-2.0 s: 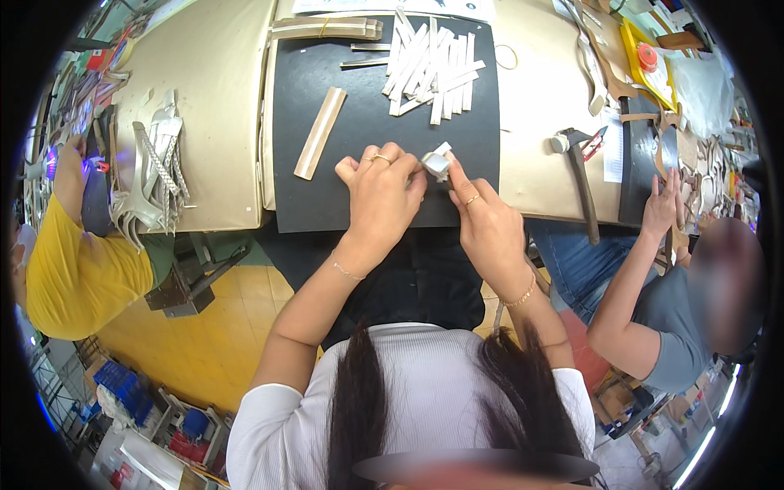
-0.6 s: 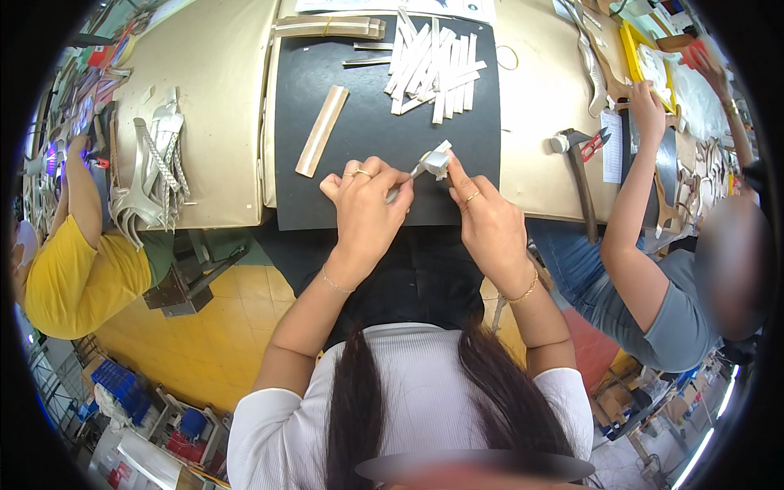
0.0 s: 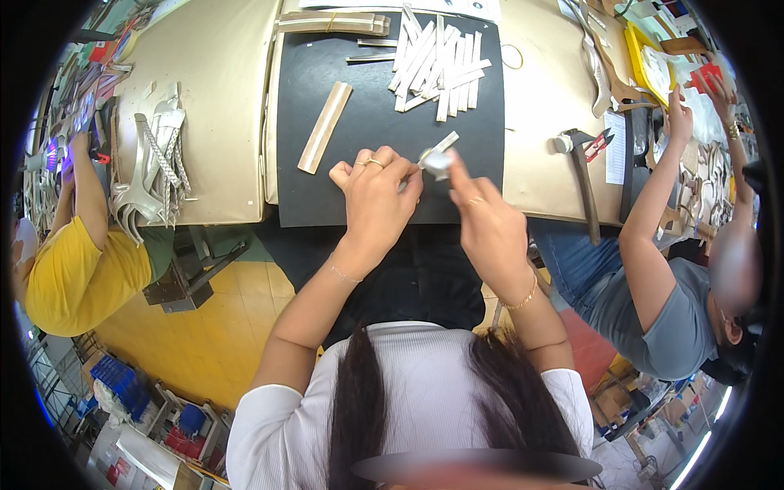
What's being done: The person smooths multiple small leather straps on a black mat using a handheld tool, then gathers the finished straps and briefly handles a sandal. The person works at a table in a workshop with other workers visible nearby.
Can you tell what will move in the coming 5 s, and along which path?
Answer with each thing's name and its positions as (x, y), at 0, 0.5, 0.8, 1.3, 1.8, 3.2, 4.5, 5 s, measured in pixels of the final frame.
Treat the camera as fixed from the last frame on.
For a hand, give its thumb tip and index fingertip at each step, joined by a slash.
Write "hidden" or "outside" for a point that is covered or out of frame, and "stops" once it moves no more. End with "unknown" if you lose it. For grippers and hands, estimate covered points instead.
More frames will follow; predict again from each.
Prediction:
hammer with white-taped head: (437, 163) (479, 133) (463, 150) (445, 154) (422, 174) (418, 174) (419, 171) (430, 180)
narrow folded metallic leather strap: (421, 163) (423, 163) (424, 164) (419, 166) (429, 155) (430, 158) (438, 146) (438, 147)
left hand: (415, 176)/(411, 176) (412, 178)/(408, 177) (411, 177)/(407, 179) (406, 181)/(404, 182) (405, 184)/(400, 185) (397, 195)/(392, 194) (403, 189)/(397, 181) (394, 194)/(390, 186)
right hand: (456, 196)/(452, 152) (478, 173)/(483, 128) (464, 186)/(468, 139) (455, 192)/(452, 148) (447, 204)/(439, 161) (446, 207)/(431, 162) (444, 201)/(430, 159) (438, 210)/(427, 161)

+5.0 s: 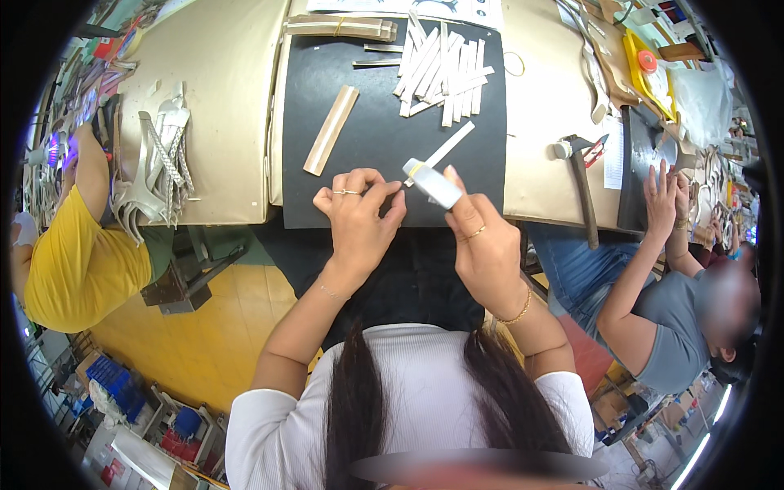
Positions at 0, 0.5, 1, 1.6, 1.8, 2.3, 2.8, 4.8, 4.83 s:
hammer with white-taped head: (434, 184) (482, 153) (476, 143) (487, 162) (465, 165) (484, 155) (484, 160) (468, 180) (466, 180)
tan-backed metallic leather strap: (331, 130) (331, 130) (331, 130) (335, 113) (347, 119) (422, 159) (427, 160) (424, 178) (424, 179)
left hand: (397, 198)/(393, 190) (423, 187)/(414, 168) (422, 179)/(420, 176) (343, 107)/(330, 97) (347, 118)/(338, 112) (419, 162)/(420, 148) (425, 165)/(426, 152) (422, 185)/(426, 163) (423, 187)/(426, 166)
right hand: (441, 213)/(432, 165) (479, 189)/(486, 140) (489, 176)/(492, 136) (495, 189)/(498, 157) (477, 194)/(478, 161) (493, 188)/(496, 158) (492, 190)/(496, 159) (478, 206)/(480, 170) (477, 208)/(477, 172)

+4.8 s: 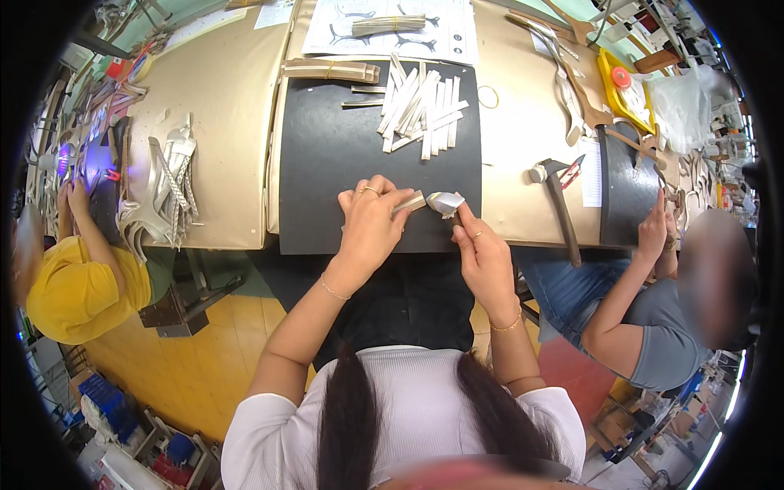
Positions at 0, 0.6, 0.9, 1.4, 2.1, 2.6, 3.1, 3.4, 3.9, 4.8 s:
hammer with white-taped head: (446, 203) (440, 195) (436, 191) (442, 186) (437, 188) (436, 196) (435, 195) (431, 195) (435, 187) (434, 187)
left hand: (407, 212)/(410, 193) (407, 211)/(414, 196) (406, 215)/(415, 195) (406, 216)/(414, 195) (414, 206)/(412, 197) (413, 199)/(411, 197) (413, 199)/(411, 196) (411, 201)/(409, 199) (414, 198)/(409, 200) (406, 203)/(402, 203)
right hand: (456, 229)/(456, 196) (452, 222)/(453, 185) (448, 220)/(449, 181) (450, 218)/(453, 176) (450, 216)/(449, 177) (448, 226)/(448, 185) (446, 223)/(447, 184) (445, 225)/(442, 185) (449, 217)/(447, 176) (446, 214)/(446, 179)

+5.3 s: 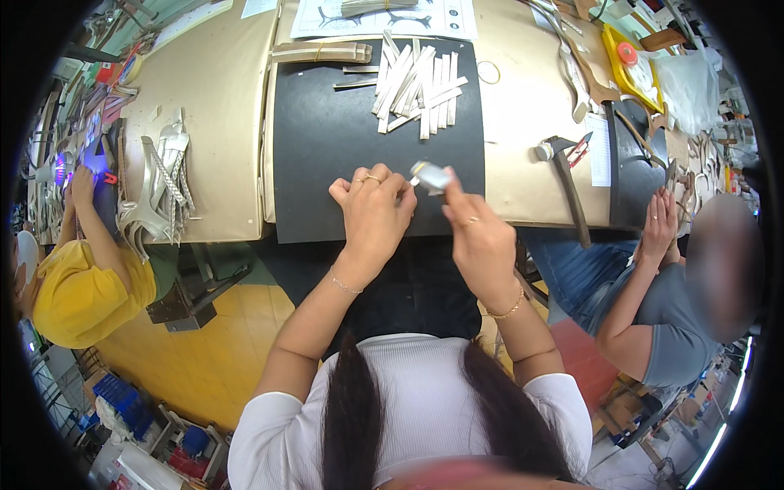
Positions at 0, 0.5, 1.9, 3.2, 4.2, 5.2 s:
hammer with white-taped head: (432, 176) (440, 171) (430, 173) (427, 174) (428, 181) (439, 160)
left hand: (407, 192)/(402, 193) (403, 194)/(398, 195) (404, 191)/(400, 190) (400, 197)/(396, 192) (394, 204)/(389, 204) (405, 190)/(399, 192)
right hand: (442, 207)/(443, 167) (446, 203)/(444, 162) (449, 203)/(443, 167) (445, 200)/(439, 160) (446, 209)/(438, 168) (457, 191)/(450, 150)

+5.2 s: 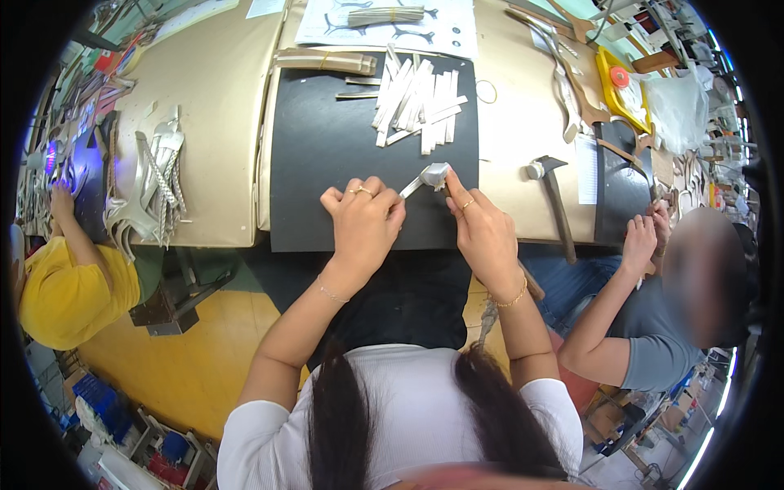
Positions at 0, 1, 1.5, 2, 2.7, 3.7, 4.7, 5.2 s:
hammer with white-taped head: (435, 175) (435, 183) (428, 189) (400, 208) (425, 195) (394, 208) (382, 220) (512, 182)
left hand: (399, 203)/(394, 205) (392, 212)/(388, 213) (388, 216)/(385, 216) (386, 218)/(381, 218) (383, 215)/(378, 216) (377, 222)/(373, 222) (371, 235)/(366, 231) (394, 225)/(390, 212)
right hand: (451, 206)/(447, 166) (440, 216)/(439, 174) (440, 223)/(438, 181) (422, 236)/(414, 195) (431, 227)/(434, 182) (413, 232)/(402, 193) (410, 247)/(389, 208) (496, 213)/(506, 176)

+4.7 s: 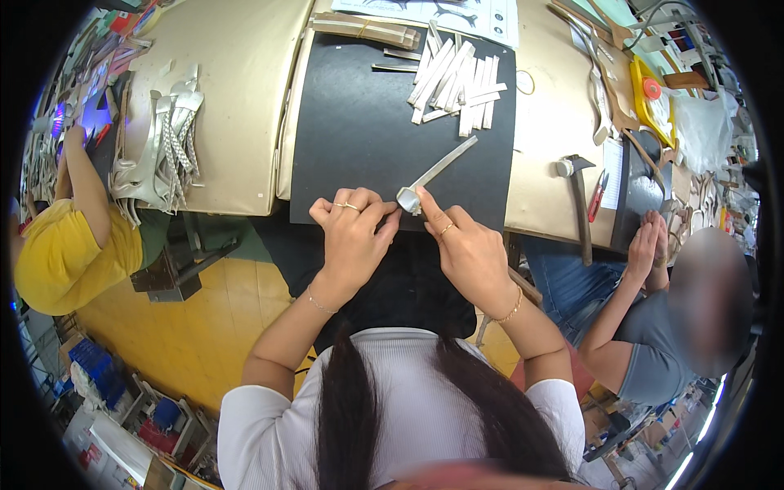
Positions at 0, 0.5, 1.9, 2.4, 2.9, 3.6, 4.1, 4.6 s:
hammer with white-taped head: (410, 200) (553, 178) (459, 165) (472, 171) stops
tan-backed metallic leather strap: (437, 168) (437, 165) (436, 209) (430, 193) (427, 201) (439, 223) (442, 244) (444, 249)
left hand: (394, 214)/(391, 210) (420, 205)/(419, 192) (427, 196)/(429, 183) (425, 193)/(427, 198) (428, 211)/(425, 211) (417, 206)/(411, 210) (427, 221)/(428, 226) (433, 225)/(428, 234)
right hand: (434, 230)/(418, 188) (532, 207)/(547, 171) (466, 183)/(472, 164) (441, 204)/(450, 189) (442, 215)/(447, 201) (476, 190)/(480, 182) (450, 219)/(440, 216) (451, 225)/(442, 224)

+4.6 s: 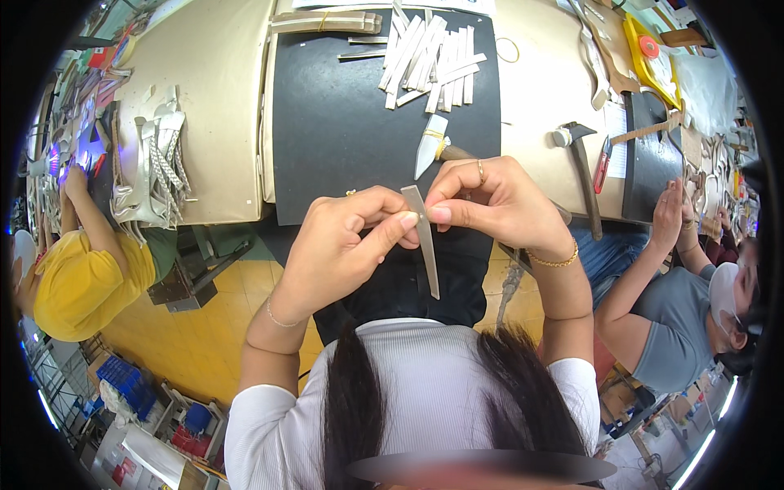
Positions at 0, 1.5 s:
tan-backed metallic leather strap: (425, 239) (411, 193)
left hand: (410, 215)/(408, 225) (403, 191)/(401, 156)
right hand: (429, 213)/(422, 213) (452, 181)/(447, 154)

